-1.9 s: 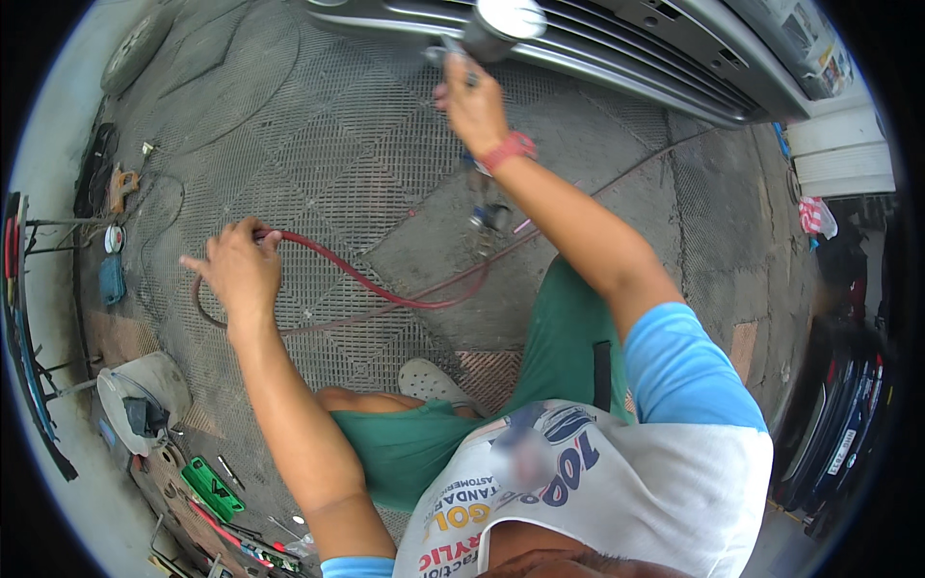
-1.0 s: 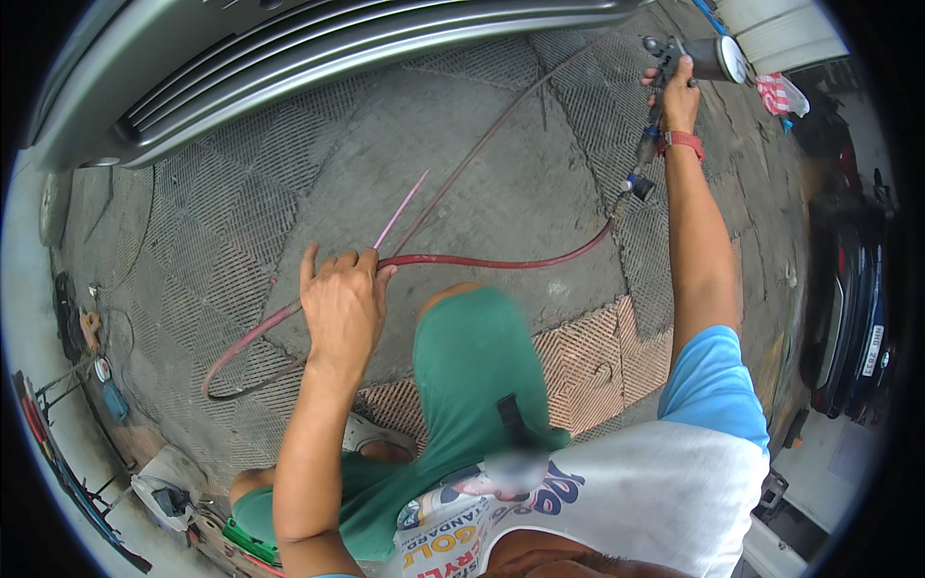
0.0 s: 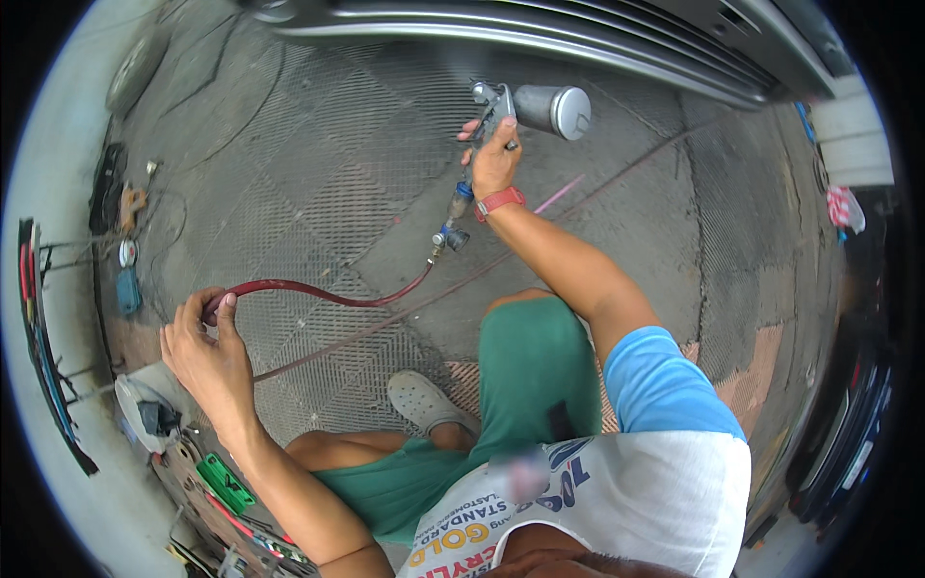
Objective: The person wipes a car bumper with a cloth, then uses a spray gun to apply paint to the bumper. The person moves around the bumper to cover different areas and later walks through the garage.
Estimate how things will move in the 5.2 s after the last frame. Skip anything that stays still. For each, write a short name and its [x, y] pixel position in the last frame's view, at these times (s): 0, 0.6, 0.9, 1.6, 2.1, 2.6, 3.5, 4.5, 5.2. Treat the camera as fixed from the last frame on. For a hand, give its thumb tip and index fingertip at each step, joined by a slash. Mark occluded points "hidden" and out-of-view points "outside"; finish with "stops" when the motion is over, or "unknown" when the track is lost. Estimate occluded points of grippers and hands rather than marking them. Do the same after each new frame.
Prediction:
metal spray gun with paint cup: [506, 108] [273, 66] [297, 58] [341, 46] [830, 313] [879, 329] hidden hidden [836, 123]
red air hose: [311, 290] [210, 321] [210, 301] [245, 247] [491, 352] [610, 504] [841, 341] [855, 316] [827, 264]
left hand: [225, 301]/[214, 300] [185, 350]/[160, 340] [190, 308]/[172, 298] [185, 220]/[174, 213] [296, 341]/[279, 335] outside [858, 375]/[845, 404] [874, 353]/[869, 371] [834, 293]/[832, 302]
right hand: [512, 114]/[479, 119] [255, 82]/[274, 65] [281, 82]/[306, 57] [319, 69]/[336, 45] [829, 299]/[814, 288] [883, 334]/[868, 319] unknown

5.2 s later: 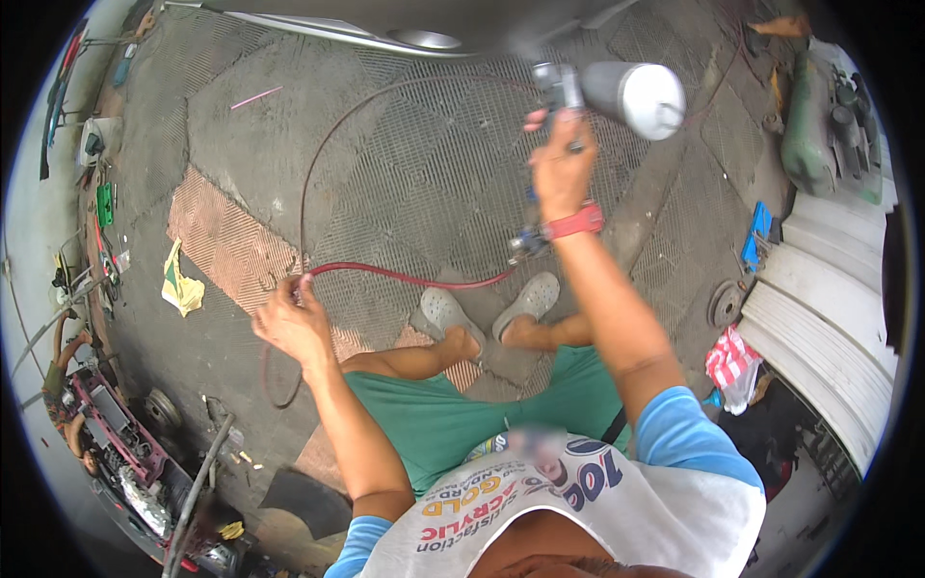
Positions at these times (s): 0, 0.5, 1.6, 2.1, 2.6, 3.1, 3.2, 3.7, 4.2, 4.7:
metal spray gun with paint cup: [575, 92] [496, 100] [435, 76] [663, 79] [538, 102] [650, 74] [601, 85] [576, 84] [585, 94] [464, 109]
red air hose: [383, 272] [389, 211] [376, 216] [435, 185] [433, 202] [451, 189] [442, 196] [438, 208] [410, 191] [395, 205]
left hand: [306, 280]/[296, 284] [330, 199]/[321, 197] [321, 196]/[310, 193] [372, 180]/[362, 177] [383, 178]/[372, 174] [392, 176]/[379, 172] [387, 173]/[374, 172] [394, 181]/[378, 180] [349, 178]/[330, 182] [356, 165]/[338, 168]
right hand: [561, 106]/[556, 89] [472, 115]/[486, 83] [420, 97]/[430, 72] [660, 75]/[639, 66] [555, 118]/[523, 101] [644, 75]/[623, 73] [596, 92]/[574, 92] [575, 92]/[552, 96] [586, 95]/[566, 91] [464, 117]/[451, 122]

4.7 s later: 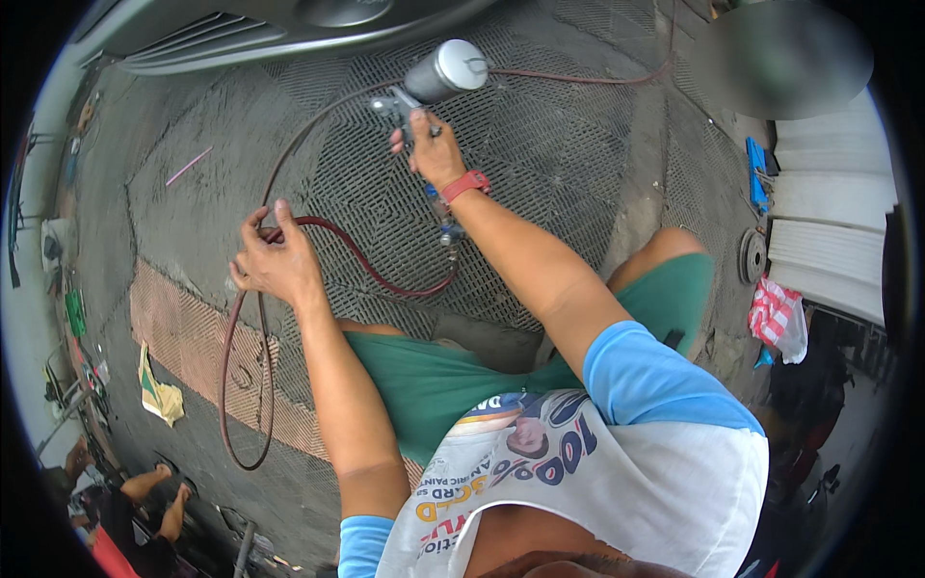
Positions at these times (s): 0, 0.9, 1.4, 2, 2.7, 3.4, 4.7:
metal spray gun with paint cup: [412, 101] outside outside outside outside hidden hidden
red air hose: [353, 249] [415, 228] [487, 247] [571, 187] [560, 162] [584, 142] [583, 136]
left hand: [287, 204]/[268, 216] [284, 259]/[273, 277] [377, 212]/[352, 223] [490, 223]/[464, 220] [465, 225]/[444, 219] [503, 204]/[487, 194] [486, 156]/[475, 146]
right hand: [415, 109]/[400, 126] outside [612, 5]/[567, 13] outside outside unknown

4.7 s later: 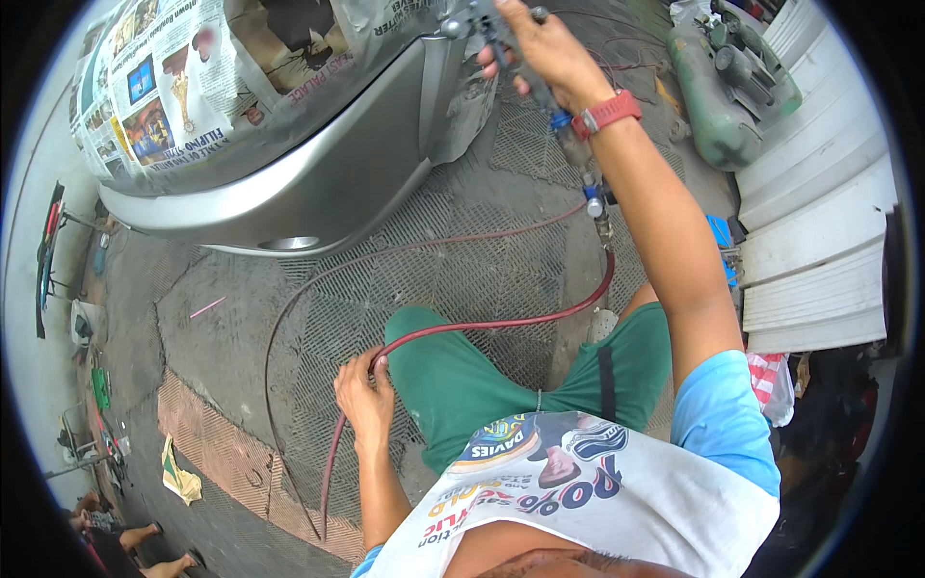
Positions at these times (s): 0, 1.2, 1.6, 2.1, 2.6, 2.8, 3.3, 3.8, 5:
metal spray gun with paint cup: [494, 26] [542, 103] [570, 41] [487, 138] [498, 99] [528, 58] [499, 92] [480, 152] outside
red air hose: [462, 327] [587, 234] [554, 189] [533, 257] [472, 324] [462, 307] [481, 311] [494, 291] [499, 237]
left hand: [385, 358]/[379, 350] [569, 261]/[558, 256] [539, 225]/[527, 223] [502, 253]/[492, 254] [396, 332]/[384, 329] [388, 333]/[376, 330] [416, 321]/[406, 317] [449, 297]/[440, 295] [475, 266]/[468, 258]
right hand: outside/[485, 31] [556, 115]/[527, 100] [562, 47]/[548, 28] [492, 142]/[478, 154] [508, 85]/[483, 105] [540, 33]/[510, 42] [507, 78]/[486, 100] [475, 148]/[468, 170] outside/[554, 14]

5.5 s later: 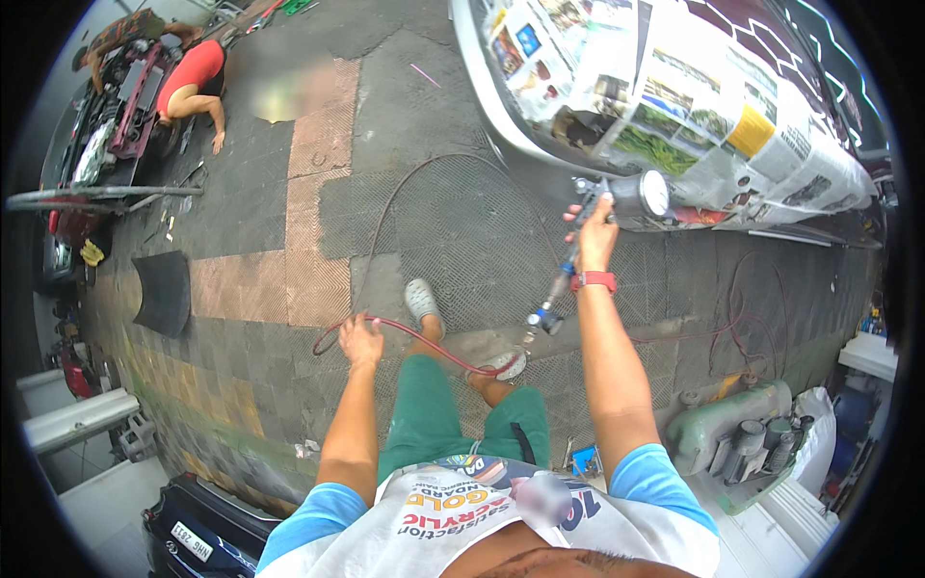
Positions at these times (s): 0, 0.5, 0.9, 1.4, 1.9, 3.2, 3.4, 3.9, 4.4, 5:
metal spray gun with paint cup: [608, 197] [344, 216] [261, 217] [223, 131] [225, 40] outside outside [397, 2] outside [431, 67]
red air hose: [412, 334] [231, 310] [187, 318] [204, 263] [200, 137] [252, 6] [279, 25] [298, 63] [372, 36] [396, 59]
left hand: [377, 321]/[366, 309] [332, 261]/[330, 222] [253, 266]/[246, 229] [216, 135]/[215, 104] [210, 9]/[223, 5] outside [281, 13]/[286, 32] [276, 55]/[274, 55] [344, 27]/[344, 28] [386, 39]/[390, 41]
right hand: [605, 195]/[586, 197] [300, 234]/[359, 204] [234, 249]/[268, 203] [212, 182]/[217, 165] [216, 79]/[235, 63] outside outside outside/[402, 5] outside [422, 67]/[441, 67]

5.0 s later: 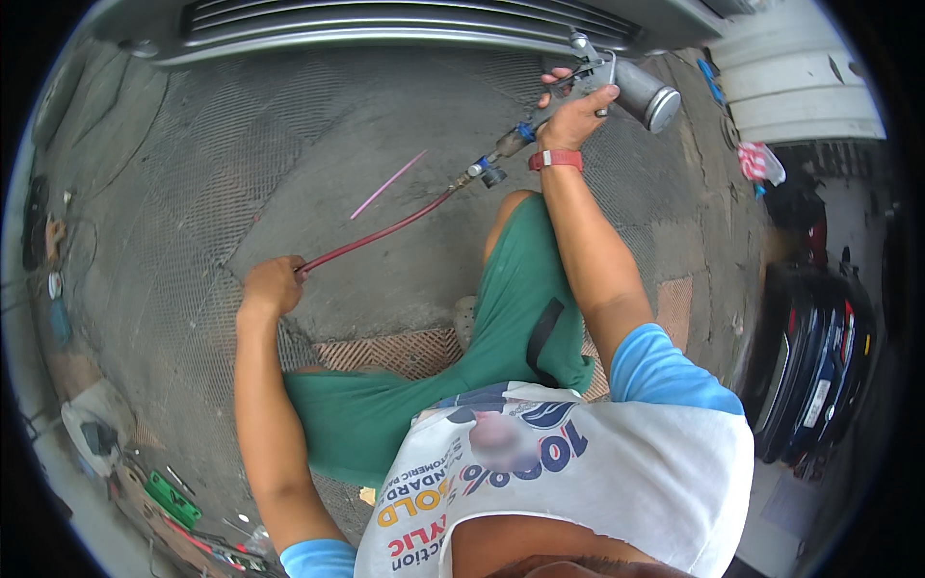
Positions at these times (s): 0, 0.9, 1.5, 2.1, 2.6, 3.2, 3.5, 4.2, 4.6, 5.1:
metal spray gun with paint cup: [607, 78] [350, 13] [434, 31] [669, 87] [445, 50] [255, 89] [465, 106] [568, 105] [269, 139] [171, 162]
red air hose: [369, 238] [298, 286] [317, 285] [411, 204] [315, 295] [267, 309] [316, 267] [339, 249] [205, 417] [196, 408]
left hand: [301, 274]/[300, 266] [237, 311]/[243, 299] [256, 291]/[259, 283] [343, 232]/[345, 215] [257, 290]/[252, 277] [228, 320]/[220, 307] [278, 277]/[275, 262] [308, 217]/[268, 232] [282, 195]/[263, 168] [170, 170]/[192, 175]
right hand: [622, 89]/[579, 66] [326, 34]/[335, 15] [427, 36]/[407, 38] [675, 79]/[649, 74] [441, 55]/[422, 61] [250, 101]/[251, 92] [467, 110]/[447, 108] [578, 96]/[549, 94] [230, 177]/[272, 134] [493, 179]/[494, 144]

